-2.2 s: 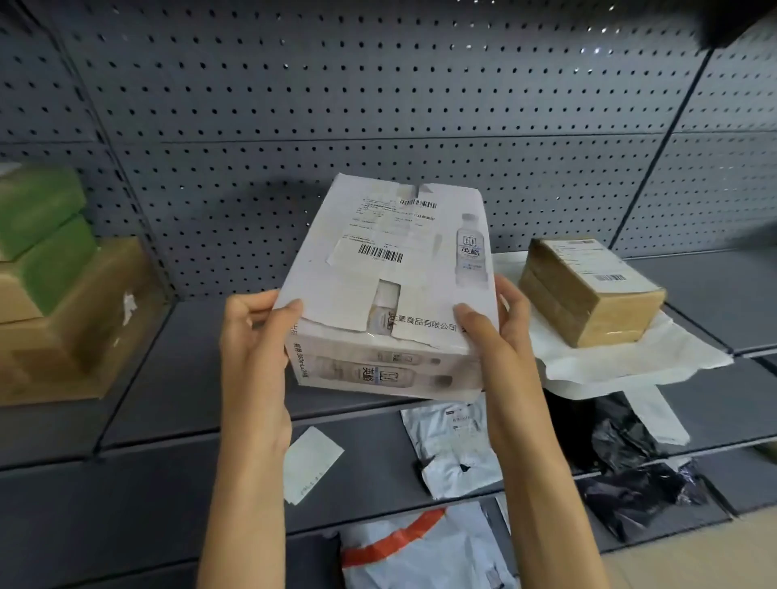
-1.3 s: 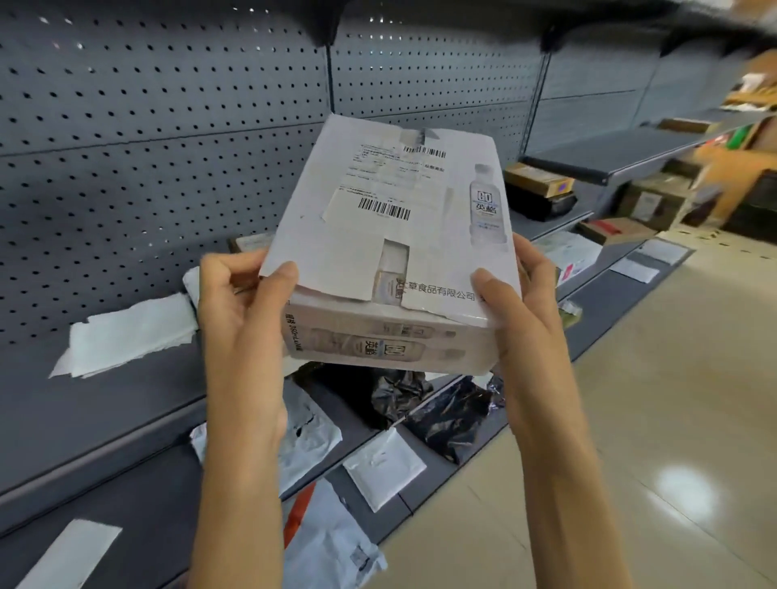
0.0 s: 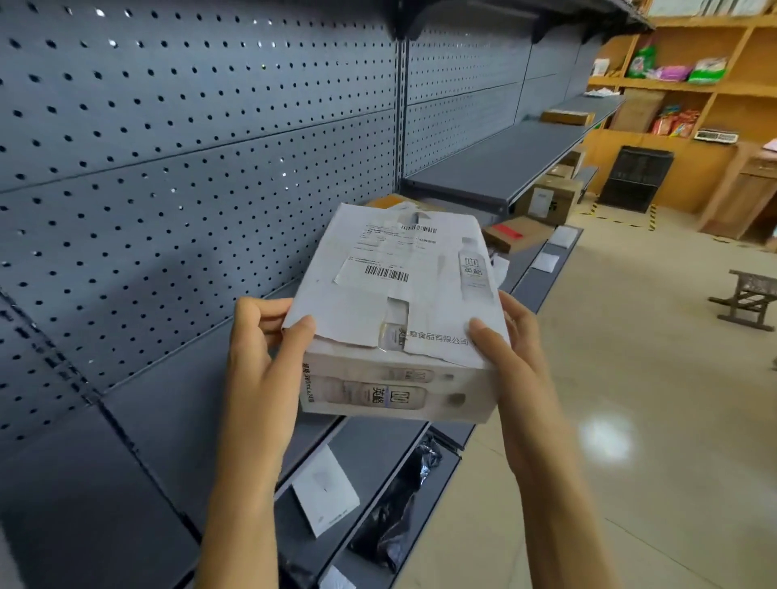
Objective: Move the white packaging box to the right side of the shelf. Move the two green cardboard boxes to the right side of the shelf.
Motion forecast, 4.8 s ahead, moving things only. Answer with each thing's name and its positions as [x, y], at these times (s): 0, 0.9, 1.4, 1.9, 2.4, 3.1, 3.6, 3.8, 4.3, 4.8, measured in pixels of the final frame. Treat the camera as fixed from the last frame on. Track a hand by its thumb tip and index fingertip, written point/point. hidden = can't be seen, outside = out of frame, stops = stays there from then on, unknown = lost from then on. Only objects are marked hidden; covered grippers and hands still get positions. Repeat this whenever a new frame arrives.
white printed packaging box: [395, 310] [350, 283] [353, 279] [352, 270] stops
left hand: [304, 316]/[304, 312] [336, 287]/[324, 283] [364, 288]/[356, 270] [345, 320]/[345, 301] outside/[117, 544] unknown
right hand: [476, 322]/[491, 288] [410, 254]/[399, 235] [415, 238]/[395, 237] [378, 261]/[359, 258] [185, 431]/[150, 466] unknown

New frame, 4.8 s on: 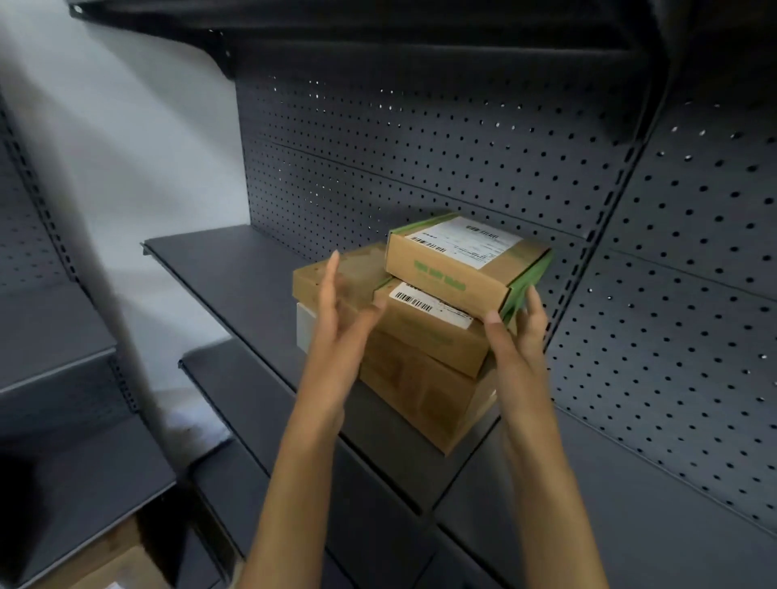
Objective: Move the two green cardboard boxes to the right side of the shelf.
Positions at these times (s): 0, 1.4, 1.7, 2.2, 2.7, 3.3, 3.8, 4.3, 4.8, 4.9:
green-sided cardboard box: [467, 261] [502, 263] [586, 288] outside hidden hidden hidden hidden hidden hidden
green-sided cardboard box: [437, 325] [470, 341] [533, 374] outside hidden hidden hidden hidden hidden hidden
left hand: [385, 290]/[337, 242] [445, 286]/[437, 267] [515, 306]/[505, 283] outside unknown
right hand: [491, 304]/[533, 273] [535, 305]/[565, 278] [624, 352]/[665, 318] outside unknown

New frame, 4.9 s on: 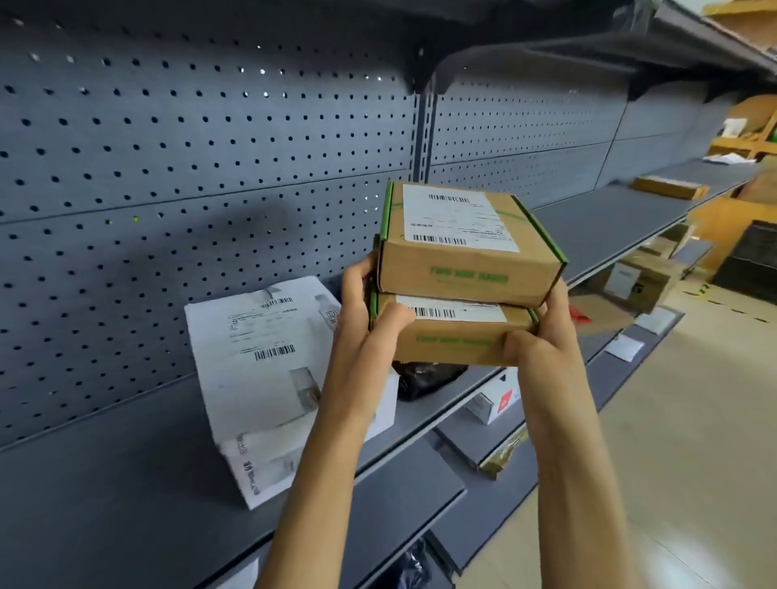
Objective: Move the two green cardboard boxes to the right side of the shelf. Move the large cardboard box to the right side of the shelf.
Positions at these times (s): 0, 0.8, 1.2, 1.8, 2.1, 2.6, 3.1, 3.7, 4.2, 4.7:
green-sided cardboard box: [467, 240] [409, 243] [410, 243] [389, 251] stops
green-sided cardboard box: [452, 333] [415, 308] [412, 303] [400, 301] stops
left hand: [410, 310]/[400, 260] [374, 313]/[365, 267] [355, 327]/[361, 288] [32, 499]/[72, 457] unknown
right hand: [514, 355]/[518, 259] [459, 304]/[449, 247] [459, 294]/[474, 246] [220, 382]/[165, 380] unknown

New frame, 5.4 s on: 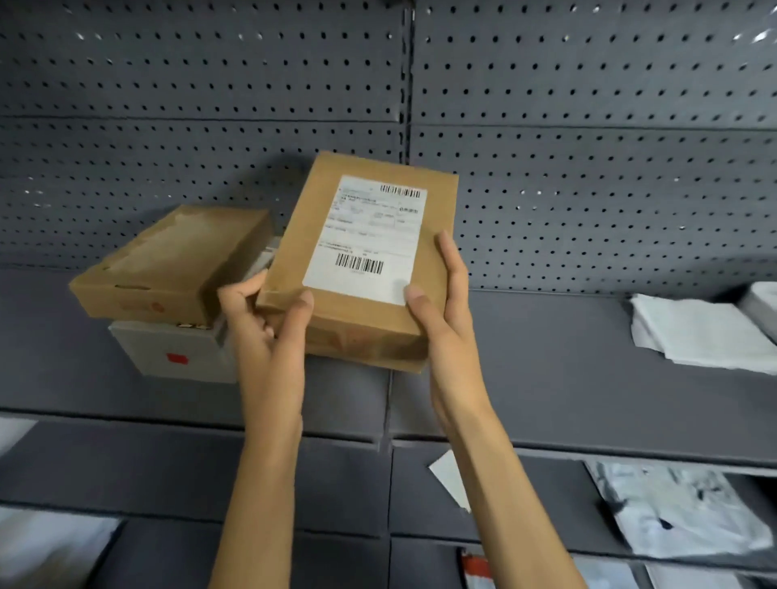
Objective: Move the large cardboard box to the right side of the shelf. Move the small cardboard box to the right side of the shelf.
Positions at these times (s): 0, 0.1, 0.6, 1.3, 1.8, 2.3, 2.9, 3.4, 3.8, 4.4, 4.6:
large brown cardboard box with label: [362, 259] [391, 245] [627, 335] outside hidden hidden outside outside outside outside outside
left hand: [307, 294]/[274, 273] [336, 282]/[298, 258] [561, 339]/[549, 322] outside unknown
right hand: [406, 287]/[438, 230] [444, 277]/[477, 217] [743, 368]/outside unknown

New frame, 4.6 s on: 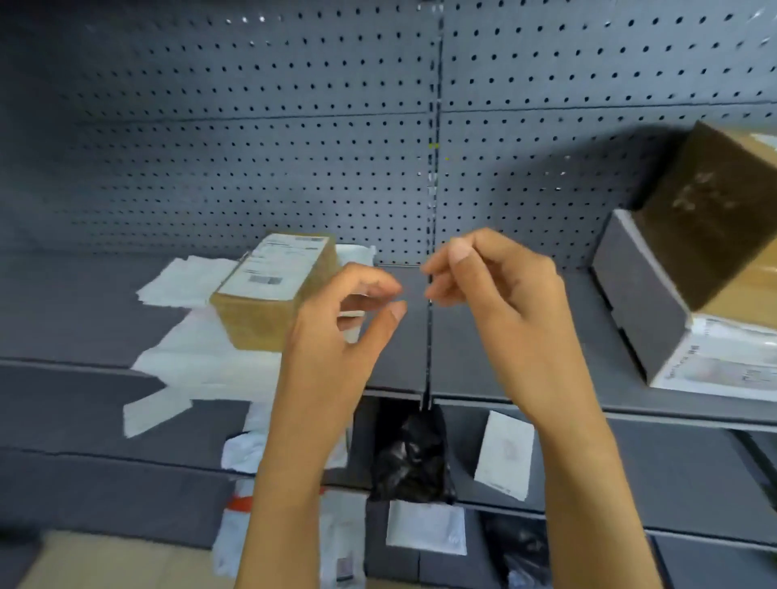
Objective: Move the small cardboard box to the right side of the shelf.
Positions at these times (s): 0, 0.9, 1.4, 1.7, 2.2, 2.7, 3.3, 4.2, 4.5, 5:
small flat brown cardboard box: hidden outside outside outside outside outside outside outside outside [107, 262]
gray box with red logo: outside outside outside outside outside outside outside outside [34, 335] [160, 416]
left hand: [404, 302]/[406, 294] outside outside outside outside outside outside outside outside outside/[31, 266]
right hand: [456, 245]/[431, 280] outside outside outside outside outside outside outside outside outside

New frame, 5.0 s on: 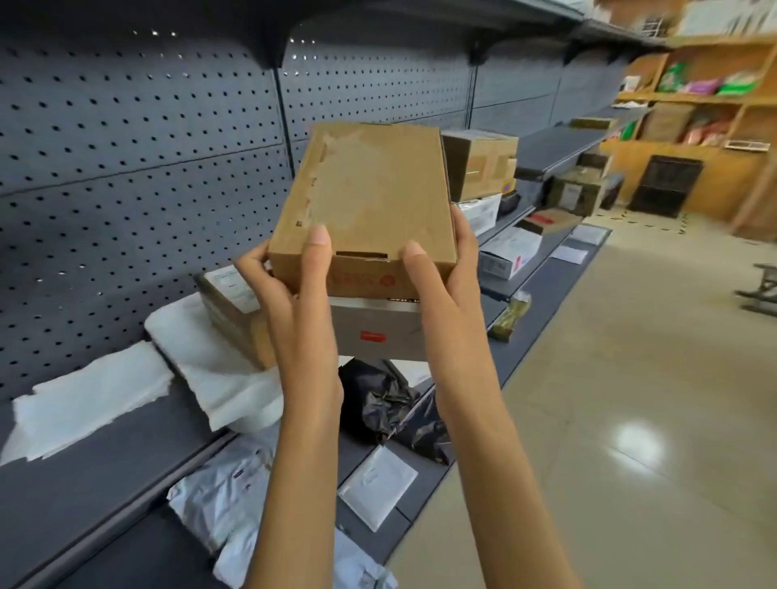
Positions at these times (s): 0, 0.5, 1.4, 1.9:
small flat brown cardboard box: [367, 206] [405, 158] [393, 170] [402, 202]
gray box with red logo: [376, 329] [411, 244] [414, 228] [433, 246]
left hand: [315, 232]/[294, 246] [374, 170]/[355, 181] [390, 173]/[373, 177] [413, 199]/[398, 206]
right hand: [412, 246]/[448, 199] [434, 174]/[459, 148] [425, 175]/[429, 157] [436, 199]/[432, 186]

